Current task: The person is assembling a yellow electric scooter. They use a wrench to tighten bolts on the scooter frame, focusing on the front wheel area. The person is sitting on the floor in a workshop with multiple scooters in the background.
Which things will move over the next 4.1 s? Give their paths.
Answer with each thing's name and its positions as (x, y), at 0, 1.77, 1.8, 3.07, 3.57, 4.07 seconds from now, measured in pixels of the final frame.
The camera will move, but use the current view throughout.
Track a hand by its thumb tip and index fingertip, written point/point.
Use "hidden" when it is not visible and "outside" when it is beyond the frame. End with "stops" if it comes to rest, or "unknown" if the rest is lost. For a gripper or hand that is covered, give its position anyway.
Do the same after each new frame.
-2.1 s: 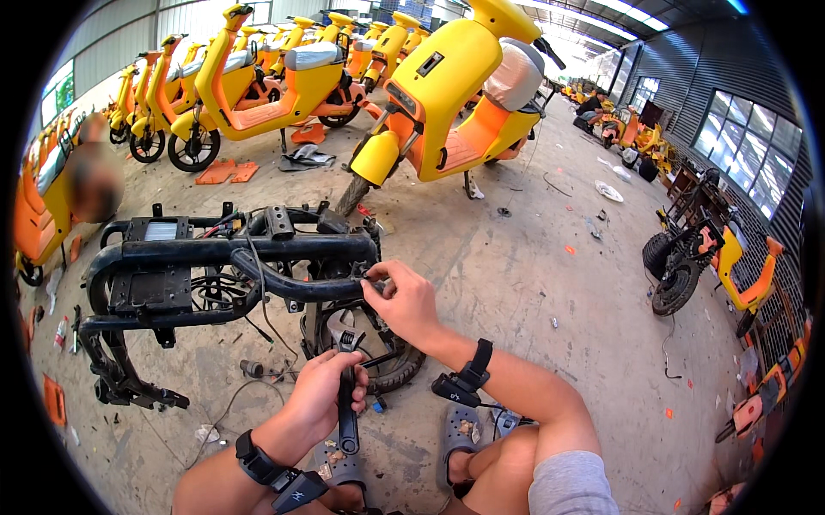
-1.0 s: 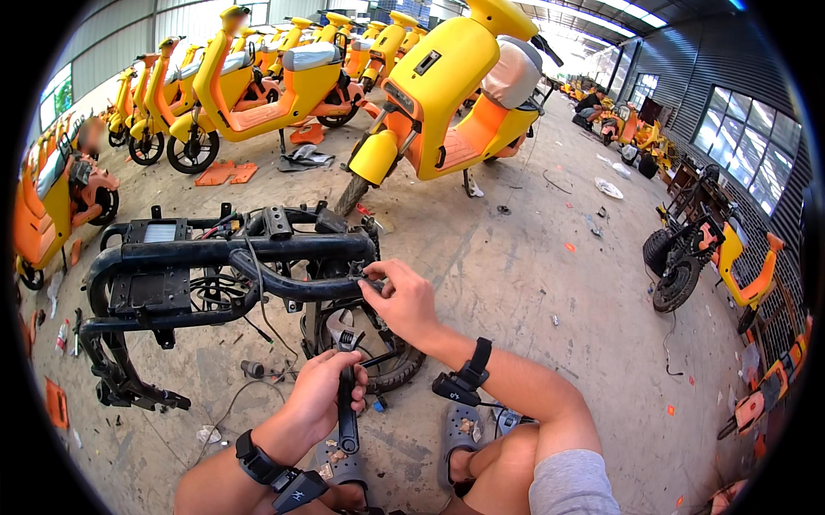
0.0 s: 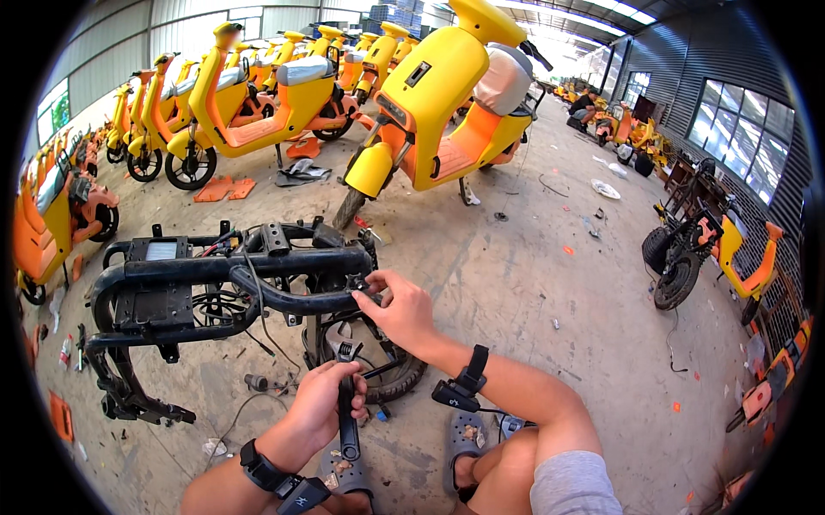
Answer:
right hand: (361, 292)/(373, 287) (360, 285)/(371, 300) stops

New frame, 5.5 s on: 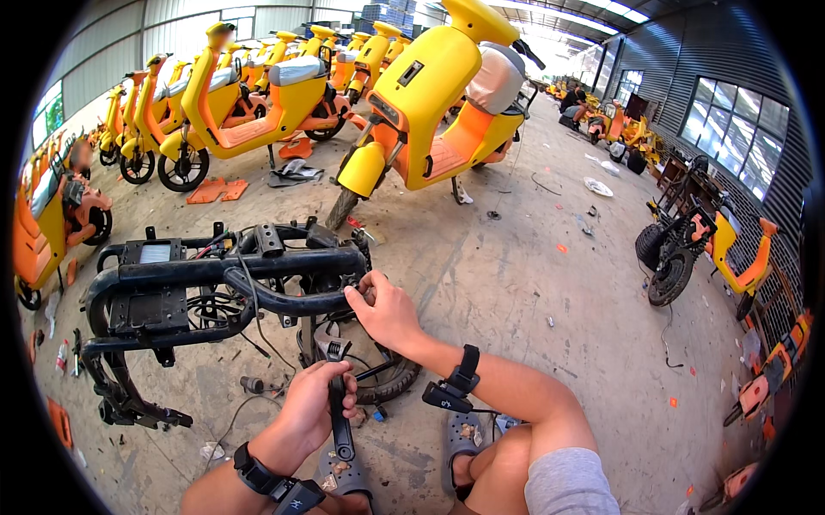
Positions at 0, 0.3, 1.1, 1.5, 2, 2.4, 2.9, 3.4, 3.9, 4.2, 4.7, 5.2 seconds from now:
right hand: (351, 286)/(365, 293) (353, 285)/(364, 293) (352, 285)/(365, 292) (354, 282)/(364, 295) (354, 281)/(363, 296) (351, 282)/(364, 295) (354, 278)/(362, 299) (348, 276)/(360, 286) (352, 315)/(358, 279) (354, 325)/(356, 278) (355, 328)/(354, 279) (354, 333)/(353, 285)

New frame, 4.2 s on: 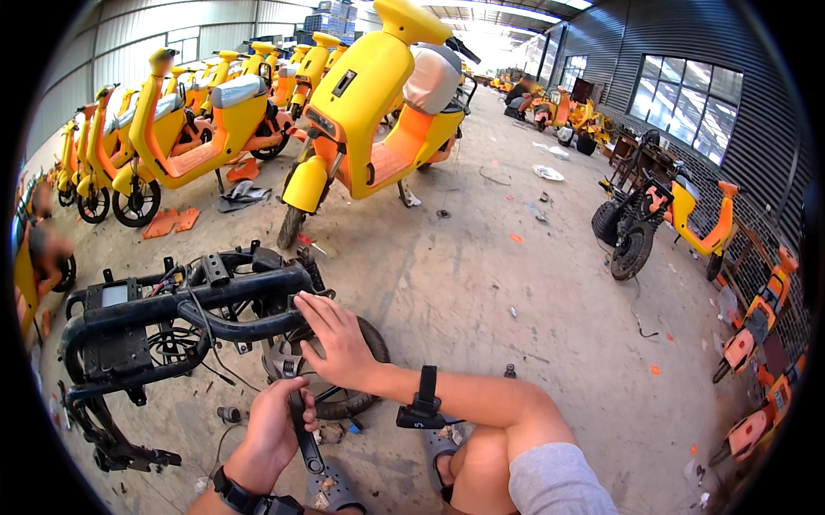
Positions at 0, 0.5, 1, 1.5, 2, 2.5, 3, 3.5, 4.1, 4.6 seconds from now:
right hand: (307, 343)/(301, 297) (309, 346)/(299, 298) (309, 351)/(299, 304) (315, 354)/(301, 309) (313, 353)/(302, 311) (313, 350)/(300, 308) (312, 348)/(297, 309) (311, 347)/(299, 308) (311, 345)/(299, 304) (304, 325)/(302, 296)

